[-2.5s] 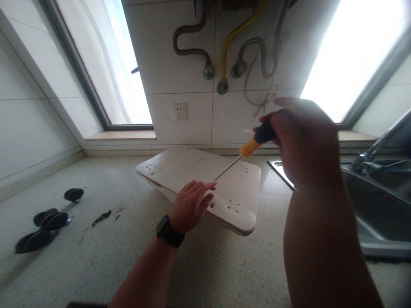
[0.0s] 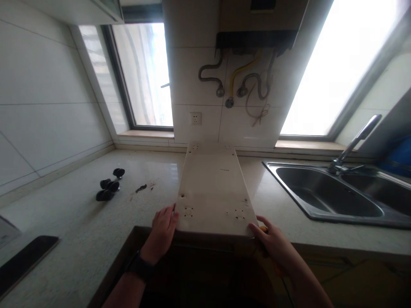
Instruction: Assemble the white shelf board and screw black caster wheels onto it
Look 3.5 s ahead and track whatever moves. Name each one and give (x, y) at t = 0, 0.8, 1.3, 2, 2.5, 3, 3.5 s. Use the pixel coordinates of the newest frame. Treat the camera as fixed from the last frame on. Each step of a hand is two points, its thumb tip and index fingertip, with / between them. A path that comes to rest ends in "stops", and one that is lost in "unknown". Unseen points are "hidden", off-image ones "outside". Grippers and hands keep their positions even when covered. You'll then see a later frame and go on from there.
yellow and black screwdriver: (263, 233) (262, 238) (262, 243) (264, 249) (262, 250) (259, 251) (260, 248)
right hand: (250, 223)/(250, 218) (251, 224)/(247, 225) (251, 224)/(248, 226) (250, 225)/(246, 227) (250, 225)/(247, 228) (251, 226)/(246, 227) (254, 223)/(252, 234)

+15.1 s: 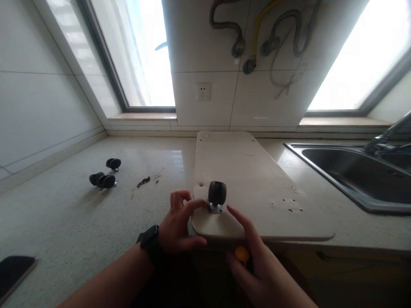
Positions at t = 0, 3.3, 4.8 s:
yellow and black screwdriver: (242, 256) (302, 220) (265, 247)
left hand: (205, 247)/(206, 204) (176, 184)/(174, 183) (191, 202)/(198, 202)
right hand: (230, 253)/(228, 209) (349, 253)/(347, 238) (302, 279)/(299, 259)

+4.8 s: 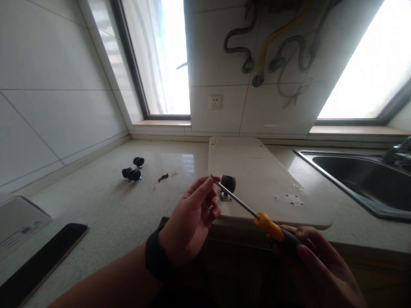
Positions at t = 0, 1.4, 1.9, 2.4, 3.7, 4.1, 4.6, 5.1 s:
yellow and black screwdriver: (267, 225) (277, 226) hidden hidden (263, 164) (253, 160) (248, 159) (249, 159)
small dark screw: (212, 177) (217, 179) hidden hidden (231, 196) (232, 196) stops
left hand: (213, 178)/(216, 182) (212, 181)/(216, 178) (218, 220)/(211, 189) (210, 205)/(221, 193) stops
right hand: (294, 244)/(295, 235) (301, 259)/(318, 249) unknown

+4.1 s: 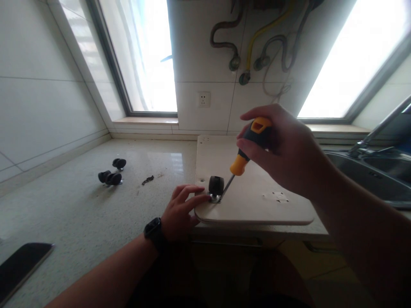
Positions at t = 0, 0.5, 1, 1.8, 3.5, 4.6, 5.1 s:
small dark screw: (220, 201) (220, 203) (221, 205) (225, 209) (221, 205) stops
left hand: (197, 207)/(209, 197) (198, 208)/(209, 197) (198, 210)/(209, 198) (211, 194)/(221, 176) (213, 198)/(209, 183) unknown
right hand: (237, 145)/(241, 122) (235, 143)/(235, 127) (240, 141)/(235, 111) (236, 148)/(234, 126) (239, 141)/(230, 112) (248, 139)/(230, 103) (242, 138)/(226, 115)

